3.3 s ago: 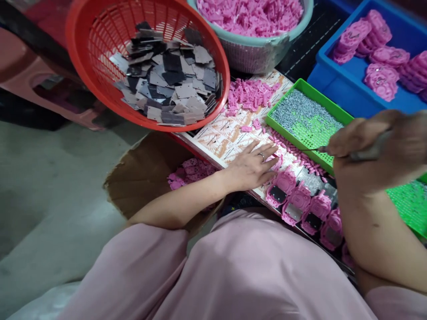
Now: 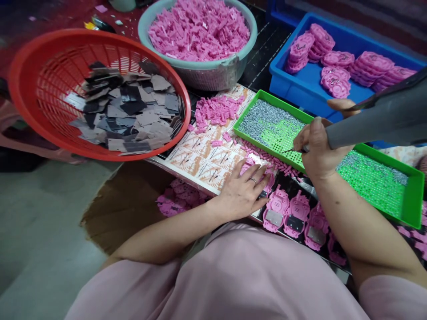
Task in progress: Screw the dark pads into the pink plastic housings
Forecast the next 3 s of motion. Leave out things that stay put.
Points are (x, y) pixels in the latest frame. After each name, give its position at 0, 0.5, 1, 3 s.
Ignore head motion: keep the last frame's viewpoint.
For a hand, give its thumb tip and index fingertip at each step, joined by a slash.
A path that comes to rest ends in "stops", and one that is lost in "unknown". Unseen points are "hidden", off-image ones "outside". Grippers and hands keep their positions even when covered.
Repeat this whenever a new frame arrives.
grey electric screwdriver: hidden (374, 125) hidden (403, 149)
left hand: (268, 197)/(270, 176) (268, 197)/(268, 177) (269, 197)/(268, 177) (284, 224)/(286, 199)

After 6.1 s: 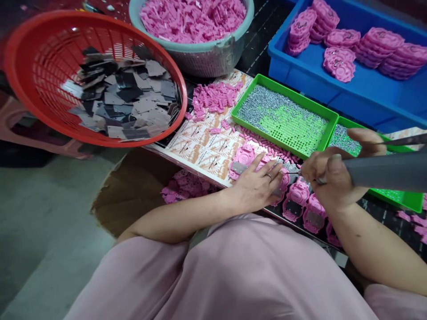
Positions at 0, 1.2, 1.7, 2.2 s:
grey electric screwdriver: (380, 171) hidden hidden outside
left hand: (281, 197)/(283, 174) (298, 207)/(300, 182) (301, 198)/(300, 181) (313, 141)/(311, 136)

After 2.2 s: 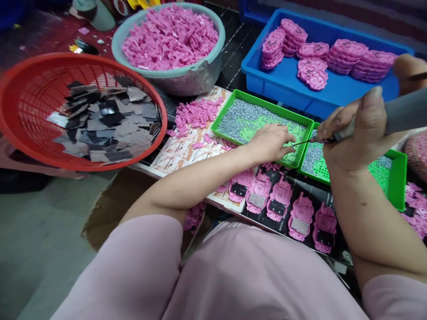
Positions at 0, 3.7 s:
grey electric screwdriver: (390, 116) (398, 254)
left hand: (293, 148)/(292, 143) (290, 196)/(286, 197)
right hand: (371, 92)/(367, 96) (360, 230)/(402, 224)

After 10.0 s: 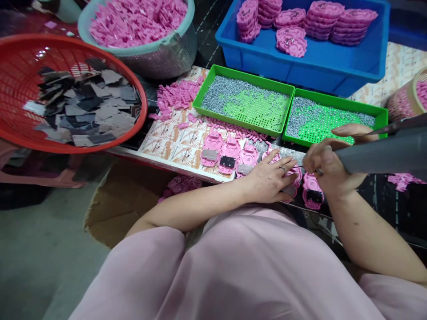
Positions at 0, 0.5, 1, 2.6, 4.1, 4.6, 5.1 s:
grey electric screwdriver: (377, 157) (381, 114) (387, 63) (418, 130) outside (422, 151) outside
left hand: (292, 198)/(297, 176) (313, 204)/(315, 176) (308, 198)/(310, 167) (293, 152)/(287, 152) (296, 164)/(293, 164) (299, 173)/(298, 171) (303, 171)/(302, 171)

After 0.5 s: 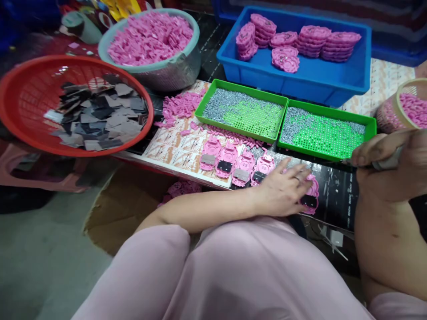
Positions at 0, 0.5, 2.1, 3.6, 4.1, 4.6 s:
grey electric screwdriver: (353, 123) (353, 81) (383, 137) (407, 165) (394, 155) (423, 165)
left hand: (307, 208)/(309, 181) (303, 202)/(304, 173) (286, 157)/(281, 157) (290, 170)/(287, 169) (294, 178)/(293, 176) (297, 176)/(296, 176)

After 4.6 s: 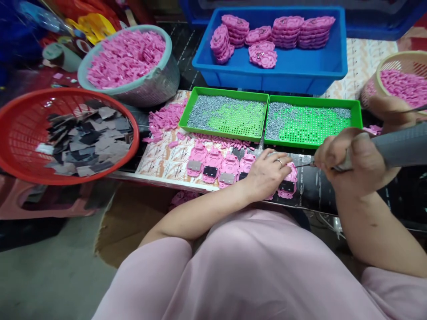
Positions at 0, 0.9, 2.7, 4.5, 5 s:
left hand: (287, 171)/(288, 171) (293, 174)/(286, 173) (229, 187)/(228, 164) (174, 173)/(184, 167) (176, 174)/(186, 169)

